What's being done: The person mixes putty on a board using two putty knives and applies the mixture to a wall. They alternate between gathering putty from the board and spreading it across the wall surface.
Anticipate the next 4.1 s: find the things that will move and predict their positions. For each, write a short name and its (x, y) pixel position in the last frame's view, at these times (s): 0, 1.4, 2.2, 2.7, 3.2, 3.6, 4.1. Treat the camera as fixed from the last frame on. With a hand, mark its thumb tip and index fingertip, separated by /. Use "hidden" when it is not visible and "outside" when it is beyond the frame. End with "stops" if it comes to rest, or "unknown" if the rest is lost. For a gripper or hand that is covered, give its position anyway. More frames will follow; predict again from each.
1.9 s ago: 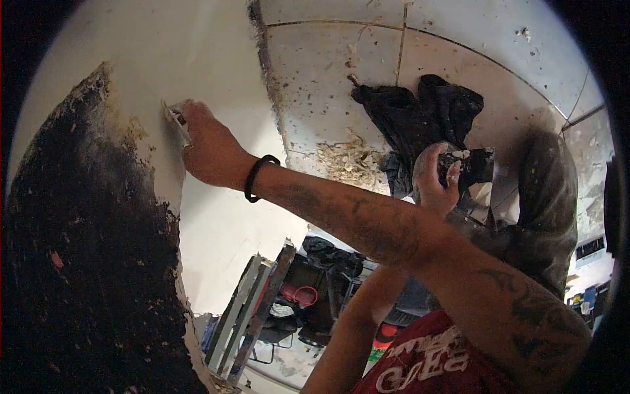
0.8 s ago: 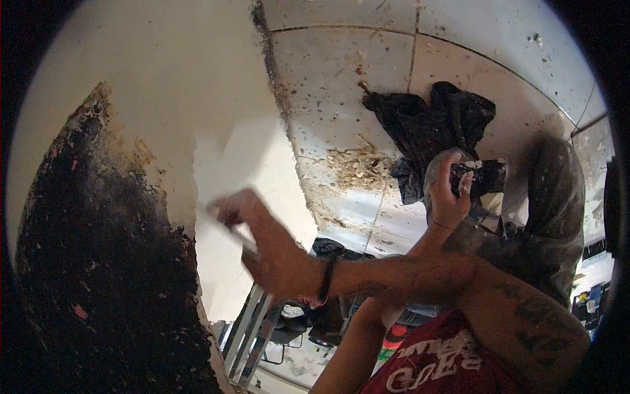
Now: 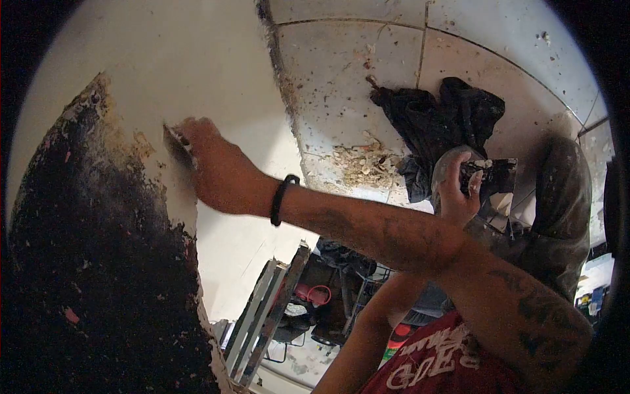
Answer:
putty-smeared metal scraper blade: (181, 145) (212, 157) (447, 338) (570, 348) outside (522, 389) outside
blue steel scraper blade with putty: (495, 190) (495, 188) (496, 170) (520, 341) outside outside outside
left hand: (477, 172)/(466, 154) (476, 172)/(465, 153) (486, 180)/(470, 164) (495, 360)/(502, 338) outside outside outside
right hand: (196, 171)/(180, 135) (231, 179)/(208, 141) (466, 319)/(441, 348) unknown

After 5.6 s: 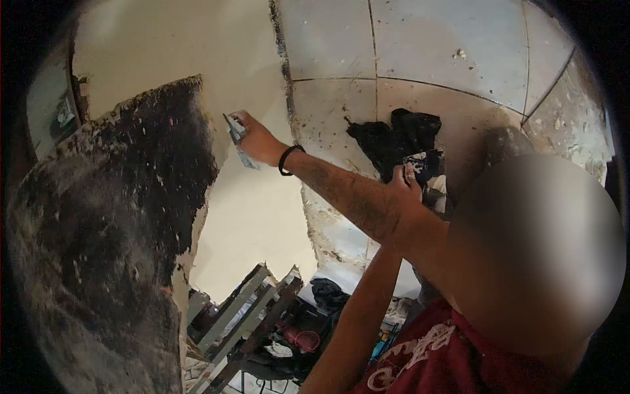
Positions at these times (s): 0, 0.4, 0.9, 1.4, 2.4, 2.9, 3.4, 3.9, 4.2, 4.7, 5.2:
putty-smeared metal scraper blade: (239, 139) (212, 151) (224, 136) (254, 133) (344, 196) (553, 357) (498, 381) (507, 346) (501, 330) (378, 162) (236, 129)
blue steel scraper blade with putty: (427, 175) (427, 178) (428, 179) (428, 180) (455, 236) (473, 293) (454, 368) (459, 347) (452, 276) (430, 194) (429, 178)
left hand: (409, 166)/(405, 169) (408, 167)/(408, 173) (408, 167)/(408, 167) (409, 167)/(407, 165) (412, 167)/(410, 168) (439, 321)/(438, 277) (441, 374)/(433, 367) (452, 356)/(438, 343) (439, 293)/(404, 264) (414, 182)/(407, 180) (412, 171)/(407, 170)
right hand: (237, 139)/(229, 118) (225, 171)/(212, 143) (228, 150)/(225, 129) (255, 147)/(246, 120) (352, 218)/(316, 181) unknown

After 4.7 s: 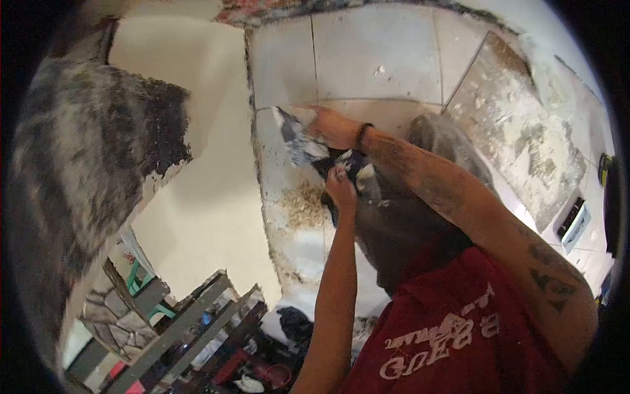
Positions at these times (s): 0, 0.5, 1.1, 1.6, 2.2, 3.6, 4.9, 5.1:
putty-smeared metal scraper blade: (299, 136) (209, 131) (213, 124) (190, 132) (189, 131) (466, 263) (374, 133) (301, 124)
blue steel scraper blade with putty: (359, 177) (359, 167) (359, 169) (359, 168) (359, 167) (379, 243) (369, 186) (370, 181)
left hand: (341, 165)/(340, 170) (343, 163)/(341, 165) (342, 162)/(339, 162) (342, 161)/(340, 158) (342, 160)/(339, 158) (359, 257)/(344, 230) (346, 177)/(342, 180) (348, 165)/(348, 173)
right hand: (322, 136)/(308, 141) (207, 131)/(203, 115) (213, 131)/(211, 114) (195, 145)/(188, 120) (195, 142)/(192, 118) (468, 251)/(431, 280) (399, 146)/(358, 108) (323, 122)/(312, 124)

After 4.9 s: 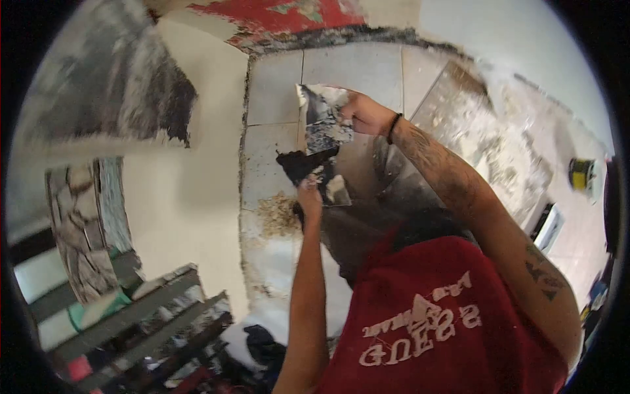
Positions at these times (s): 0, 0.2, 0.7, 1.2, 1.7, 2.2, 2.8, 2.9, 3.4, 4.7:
putty-smeared metal scraper blade: (325, 116) (280, 125) (210, 111) (198, 106) (196, 105) (206, 106) (211, 100) (204, 99) (204, 112) (378, 132)
blue steel scraper blade with putty: (332, 185) (334, 182) (332, 174) (330, 173) (331, 176) (331, 175) (331, 174) (331, 174) (330, 176) (323, 181)
left hand: (312, 174)/(310, 180) (315, 167)/(316, 176) (315, 171)/(317, 181) (314, 165)/(315, 174) (314, 168)/(315, 174) (315, 170)/(314, 176) (314, 169)/(315, 178) (314, 170)/(314, 179) (315, 169)/(315, 174) (302, 180)/(298, 168)
right hand: (343, 126)/(315, 100) (297, 125)/(288, 125) (207, 111)/(208, 99) (200, 115)/(201, 96) (196, 114)/(200, 100) (205, 112)/(208, 101) (210, 107)/(212, 97) (205, 106)/(208, 97) (209, 118)/(207, 95) (410, 141)/(359, 134)

